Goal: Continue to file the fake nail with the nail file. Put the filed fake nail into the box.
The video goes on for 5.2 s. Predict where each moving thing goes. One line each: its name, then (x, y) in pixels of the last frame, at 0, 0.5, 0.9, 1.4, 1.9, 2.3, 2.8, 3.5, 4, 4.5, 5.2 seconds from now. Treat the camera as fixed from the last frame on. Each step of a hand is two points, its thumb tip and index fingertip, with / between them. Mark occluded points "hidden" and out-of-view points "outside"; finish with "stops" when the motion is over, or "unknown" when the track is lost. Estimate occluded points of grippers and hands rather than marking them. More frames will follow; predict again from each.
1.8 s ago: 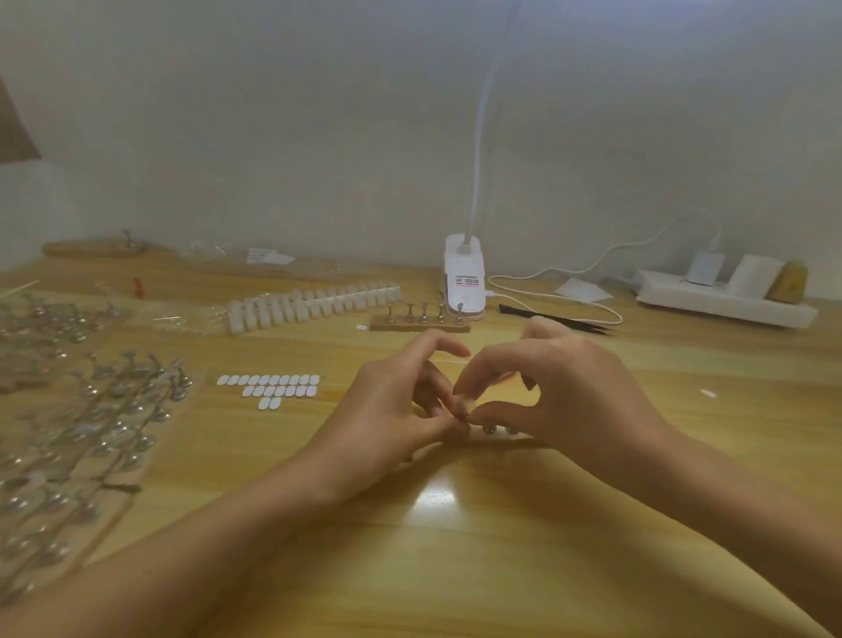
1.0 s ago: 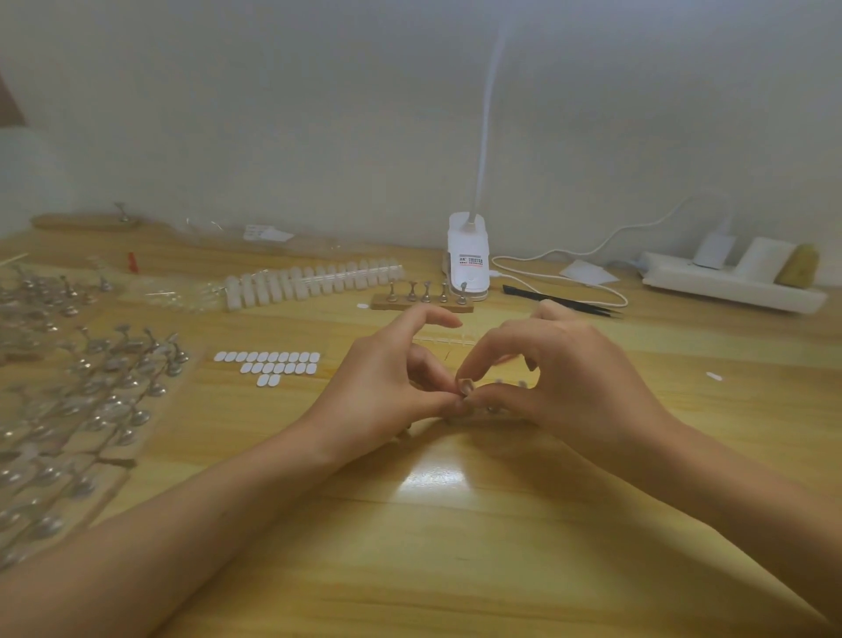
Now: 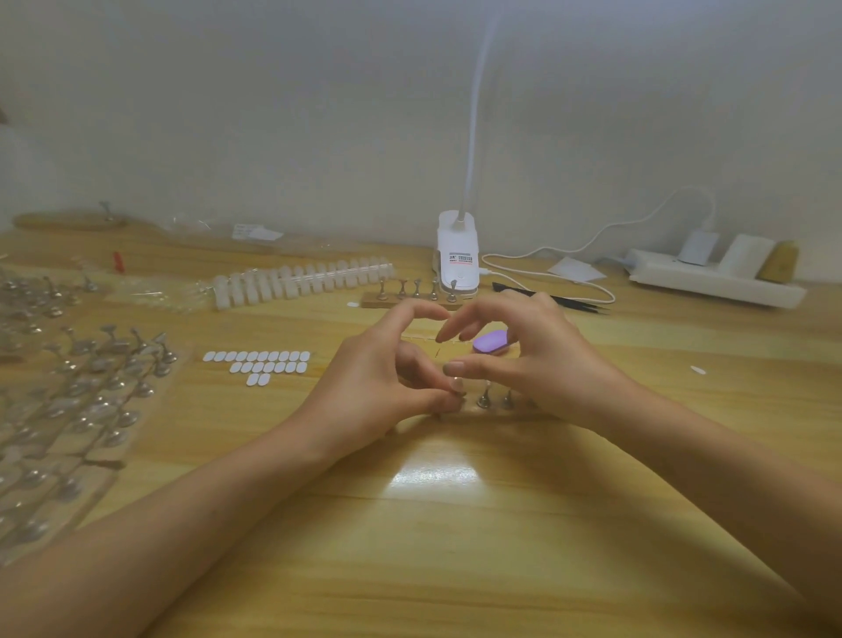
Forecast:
wooden nail stand with metal pegs: (485, 410) (485, 410) (513, 409) (727, 399) outside outside outside hidden hidden hidden hidden
wooden nail stand with metal pegs: (410, 299) (410, 299) (410, 299) (410, 299) (410, 299) (410, 299) (410, 299) (410, 299) (421, 303) (530, 407) (522, 405)
clear strip of nail tips: (425, 338) (425, 338) (425, 338) (425, 338) (425, 338) (425, 338) (425, 338) (425, 338) (425, 338) (515, 305) (498, 321)
clear fake nail: (457, 383) (457, 383) (459, 385) (700, 385) hidden hidden hidden hidden hidden hidden hidden
left hand: (467, 403)/(459, 319) (465, 402)/(459, 319) (469, 401)/(469, 322) (533, 425)/(573, 350) (684, 405)/(712, 399) (660, 423)/(695, 390) (692, 399)/(705, 387) (553, 251)/(566, 196) (410, 295)/(412, 235) (509, 398)/(532, 334) (466, 320)/(463, 309)
right hand: (436, 365)/(436, 338) (514, 330)/(484, 294) (562, 412)/(540, 341) (776, 419)/(760, 350) outside outside outside (557, 354)/(539, 285) (545, 351)/(524, 283) (565, 311)/(558, 274) (560, 322)/(548, 291)

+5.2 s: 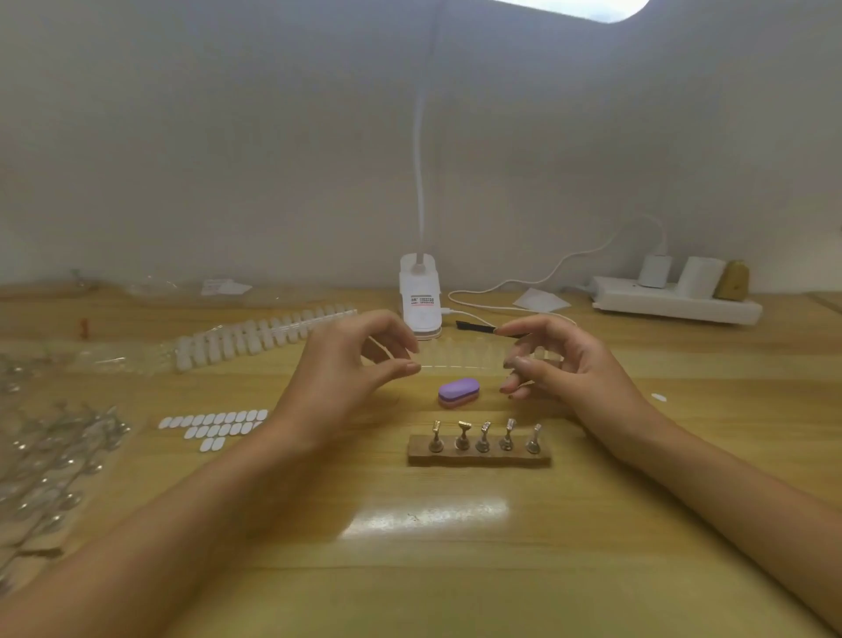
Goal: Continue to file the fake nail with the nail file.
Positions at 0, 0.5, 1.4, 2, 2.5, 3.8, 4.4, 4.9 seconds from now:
purple oval nail file: (459, 392) (459, 392) (459, 392) (459, 392) (459, 392) (460, 388) (481, 355) (466, 379)
clear strip of nail tips: (463, 359) (466, 372) (483, 388) (481, 379) (477, 355) hidden hidden hidden
clear fake nail: hidden hidden (466, 387) (463, 374) (448, 362) (450, 369) (457, 376) (451, 372)
left hand: (420, 367)/(415, 356) (423, 373)/(424, 369) (470, 386)/(458, 382) (467, 374)/(461, 376) (454, 363)/(443, 369) (450, 368)/(445, 372) stops
right hand: (513, 362)/(499, 332) (501, 374)/(491, 349) (478, 386)/(482, 377) (486, 368)/(490, 373) (493, 365)/(489, 349) (467, 369)/(457, 370) (481, 349)/(471, 351) (472, 361)/(466, 362)

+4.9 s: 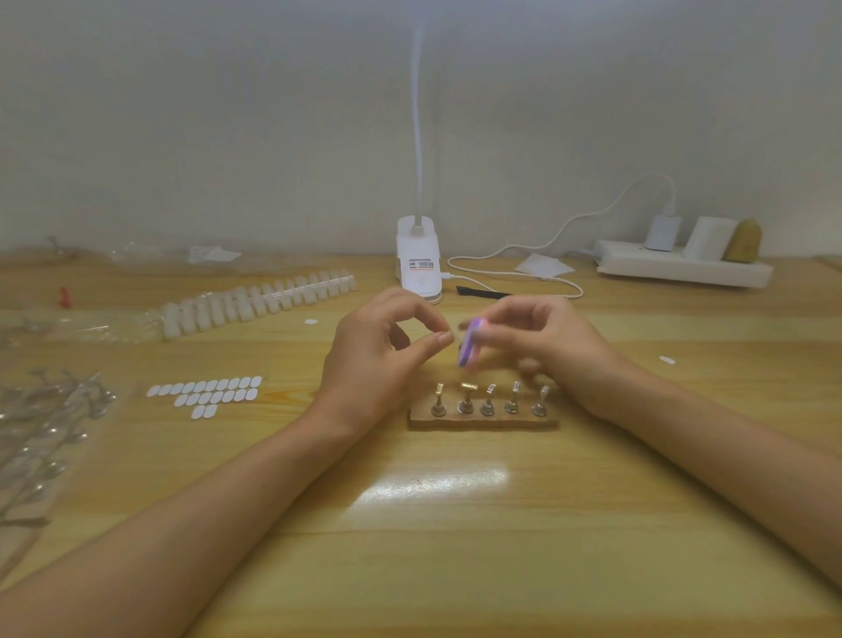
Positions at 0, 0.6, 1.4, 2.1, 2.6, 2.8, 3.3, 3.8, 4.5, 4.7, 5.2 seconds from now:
purple oval nail file: (470, 342) (483, 316) (465, 342) (455, 354) (472, 327) (466, 337) (477, 313) (479, 308) (457, 362) stops
clear fake nail: (454, 334) (460, 337) (453, 332) (452, 331) (455, 329) (453, 329) (458, 329) (460, 332) (454, 344) (456, 343) (444, 386)
left hand: (457, 333)/(450, 337) (455, 337)/(450, 341) (454, 332)/(447, 340) (453, 328)/(447, 334) (455, 329)/(449, 334) (455, 329)/(449, 334) (457, 327)/(450, 331) (462, 331)/(455, 334) (459, 341)/(452, 354) (459, 341)/(452, 351) (440, 402)/(451, 329)
right hand: (476, 322)/(469, 325) (479, 305)/(473, 312) (468, 323)/(465, 325) (463, 341)/(457, 339) (475, 317)/(470, 320) (468, 326)/(467, 325) (480, 309)/(473, 313) (486, 302)/(478, 309) (458, 365)/(446, 336) (455, 356)/(452, 336) (438, 402)/(440, 385)

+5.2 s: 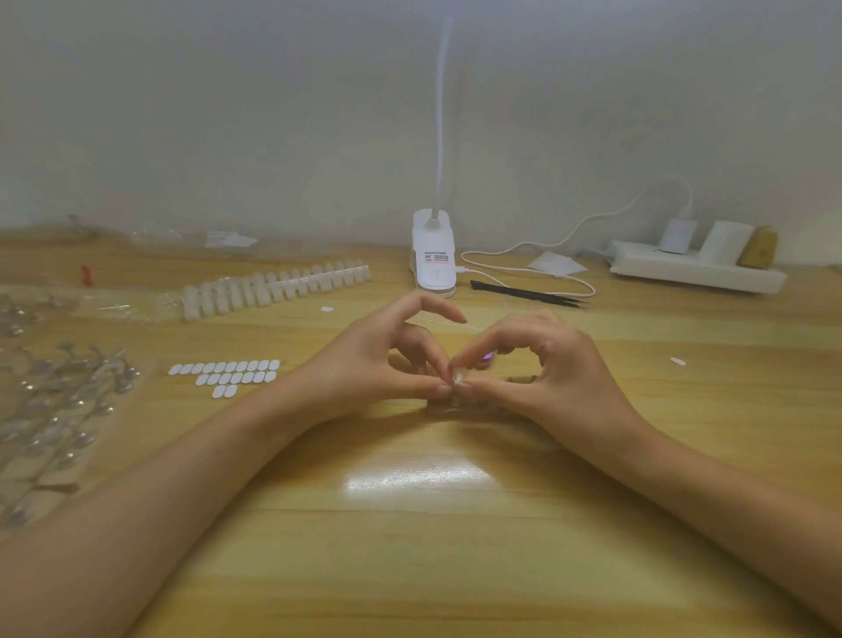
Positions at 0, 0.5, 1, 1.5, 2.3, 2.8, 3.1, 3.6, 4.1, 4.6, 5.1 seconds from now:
clear strip of nail tips: hidden hidden hidden hidden (480, 331) (481, 333) (486, 330) (529, 335) (522, 300) (510, 280) (502, 310)
clear fake nail: hidden hidden hidden hidden hidden hidden (453, 326) (451, 321) (443, 312) (439, 296) (448, 319)
left hand: (455, 391)/(468, 321) (462, 398)/(477, 325) (460, 400)/(475, 329) (450, 398)/(470, 326) (459, 328)/(447, 323) (445, 325)/(431, 334) (446, 323)/(434, 334) (450, 319)/(444, 320) (443, 312)/(430, 310) (438, 294)/(432, 296) (445, 313)/(447, 319)
right hand: (454, 391)/(457, 375) (454, 394)/(457, 380) (453, 391)/(454, 379) (531, 352)/(534, 328) (511, 335)/(510, 325) (510, 337)/(507, 330) (515, 327)/(504, 325) (526, 339)/(521, 346) (541, 300)/(533, 291) (560, 274)/(535, 277) (530, 299)/(548, 249)

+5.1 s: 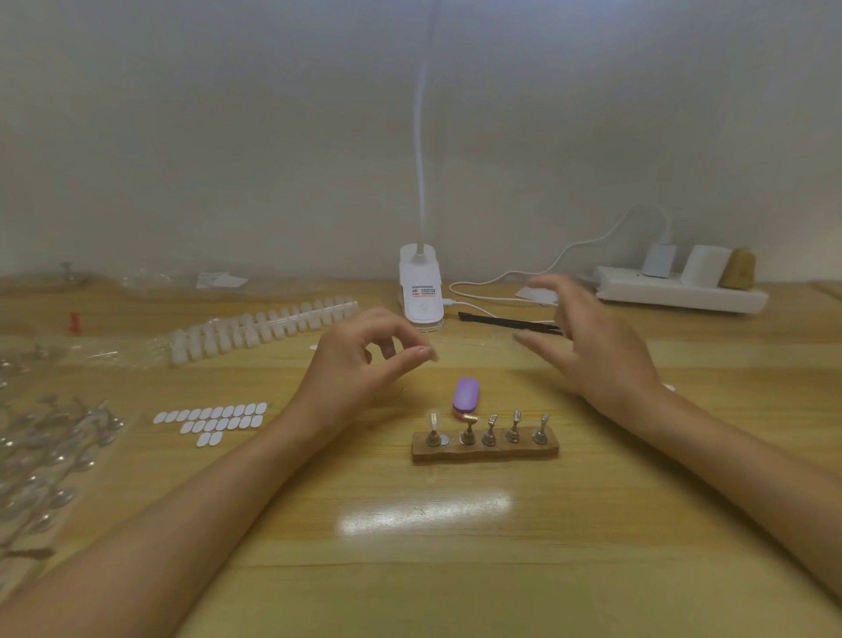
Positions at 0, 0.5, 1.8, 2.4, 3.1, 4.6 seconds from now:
purple oval nail file: (466, 396) (463, 389) (464, 378) (472, 361) (475, 354) (479, 361)
clear fake nail: (434, 355) (455, 363) stops
left hand: (431, 349)/(432, 356) (454, 363)/(446, 365) stops
right hand: (516, 330)/(531, 280) (469, 393)/(459, 375) (478, 369)/(465, 350) (479, 359)/(468, 340) (482, 355)/(473, 339) (484, 343)/(473, 340)

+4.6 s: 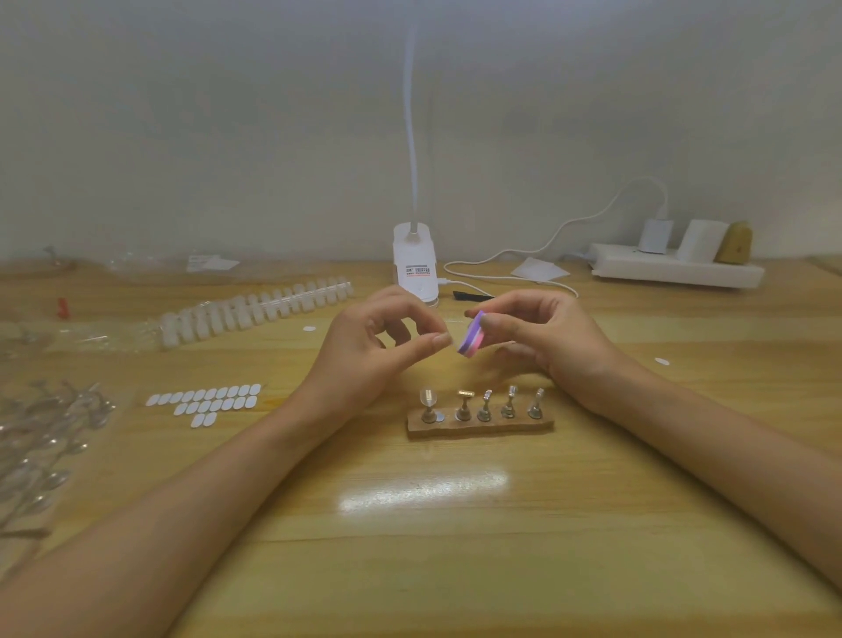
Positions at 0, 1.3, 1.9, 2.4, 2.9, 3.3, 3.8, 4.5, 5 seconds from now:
purple oval nail file: (472, 334) (478, 319) (453, 349) (451, 352) (457, 349) (464, 330) (453, 348) (482, 323) (488, 319)
right hand: (478, 319)/(467, 317) (487, 312)/(480, 305) (468, 337)/(461, 325) (463, 343)/(458, 329) (467, 342)/(459, 329) (471, 325)/(464, 312) (465, 340)/(452, 327) (490, 308)/(478, 305) (492, 302)/(483, 307)

